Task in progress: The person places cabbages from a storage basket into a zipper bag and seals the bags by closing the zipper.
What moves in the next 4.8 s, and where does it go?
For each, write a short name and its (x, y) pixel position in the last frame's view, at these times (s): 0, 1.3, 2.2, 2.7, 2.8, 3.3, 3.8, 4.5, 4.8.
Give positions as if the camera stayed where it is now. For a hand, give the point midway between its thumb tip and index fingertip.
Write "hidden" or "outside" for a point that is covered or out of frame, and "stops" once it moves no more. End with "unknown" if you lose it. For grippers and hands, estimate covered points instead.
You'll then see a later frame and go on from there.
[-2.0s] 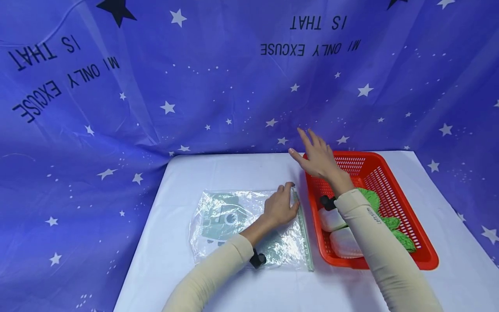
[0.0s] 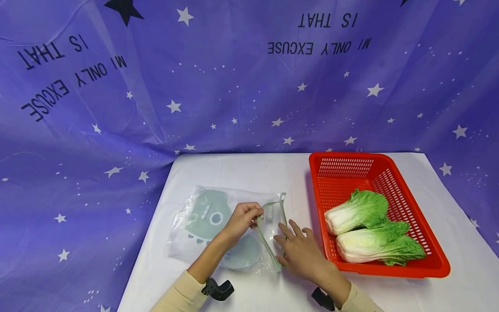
napa cabbage: (357, 212) (357, 212) (357, 212) (354, 210) (354, 210) (353, 210) (354, 212) (352, 201) (353, 204)
right hand: (275, 250) (274, 263) (316, 233) (336, 219) (338, 219) (348, 216) (349, 215) (354, 199) (349, 204)

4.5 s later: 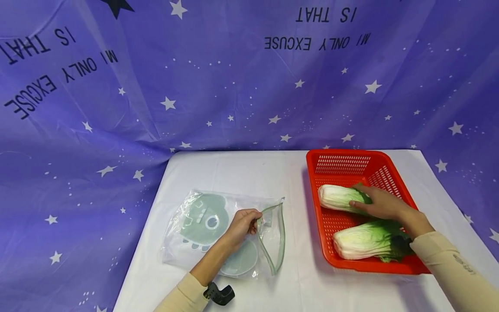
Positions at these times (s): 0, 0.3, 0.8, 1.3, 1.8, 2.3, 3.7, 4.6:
napa cabbage: (349, 199) (350, 202) (350, 202) (353, 194) (354, 186) (349, 192) (312, 217) (294, 226)
right hand: (351, 197) (346, 202) (343, 203) (349, 196) (350, 188) (343, 193) (309, 218) (290, 230)

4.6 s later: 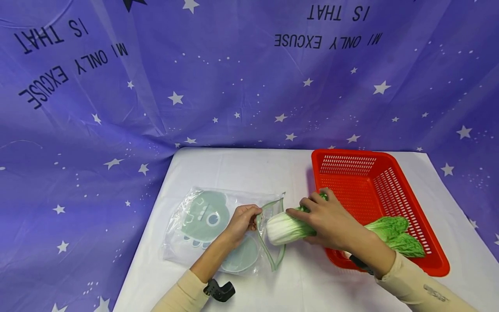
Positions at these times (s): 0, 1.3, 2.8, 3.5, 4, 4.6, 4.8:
clear zipper bag with green print: (224, 230) (222, 226) (224, 217) stops
napa cabbage: (300, 224) (283, 230) (272, 228) (266, 229) (266, 225) (264, 229) (263, 231)
right hand: (296, 228) (277, 231) (273, 224) (268, 229) stops

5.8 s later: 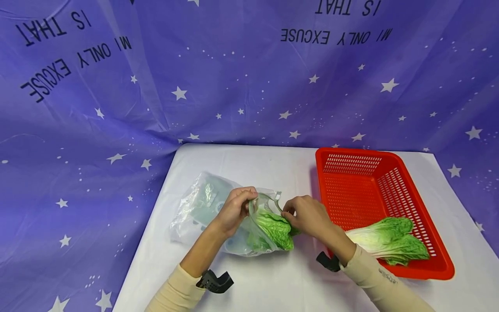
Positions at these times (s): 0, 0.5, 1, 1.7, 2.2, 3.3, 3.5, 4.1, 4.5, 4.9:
clear zipper bag with green print: (222, 215) (248, 207) (277, 180) (279, 179) (271, 186) (273, 198) (274, 200) (284, 204) stops
napa cabbage: (267, 229) (278, 217) (279, 185) (272, 179) (261, 190) (240, 210) (239, 203) (244, 195) stops
left hand: (252, 201) (243, 182) (242, 148) (230, 130) (231, 143) (277, 163) (286, 167) (300, 173) stops
right hand: (282, 215) (297, 198) (322, 156) (329, 125) unknown

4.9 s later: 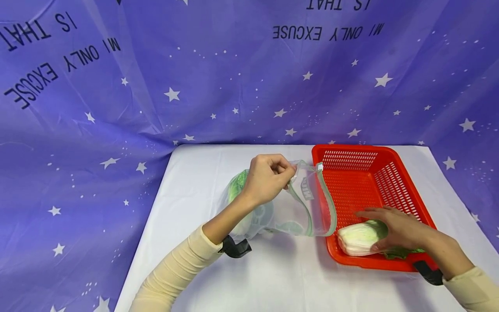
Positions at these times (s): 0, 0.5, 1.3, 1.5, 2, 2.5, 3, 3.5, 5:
napa cabbage: (376, 238) (376, 239) (379, 224) (382, 219) (381, 205) (379, 194) (371, 187) (363, 183) (332, 181)
right hand: (363, 234) (368, 237) (374, 223) (378, 219) (380, 207) (377, 196) (369, 192) (361, 189) (328, 190)

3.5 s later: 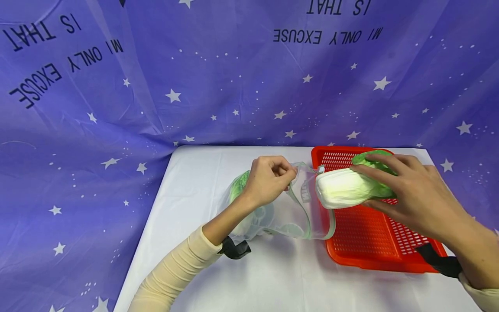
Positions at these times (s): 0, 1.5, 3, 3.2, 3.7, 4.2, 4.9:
clear zipper bag with green print: (277, 205) (274, 204) (266, 205) (266, 203) (264, 202) (265, 201) (276, 192)
napa cabbage: (239, 196) (238, 196) (234, 195) (232, 193) (232, 193) (232, 192) (258, 194)
napa cabbage: (362, 184) (332, 181) (297, 195) (296, 196) (297, 197) (297, 198) (289, 185)
left hand: (294, 174) (293, 169) (285, 166) (283, 165) (281, 165) (280, 164) (237, 161)
right hand: (360, 190) (328, 190) (310, 220) (322, 211) (327, 202) (322, 207) (320, 156)

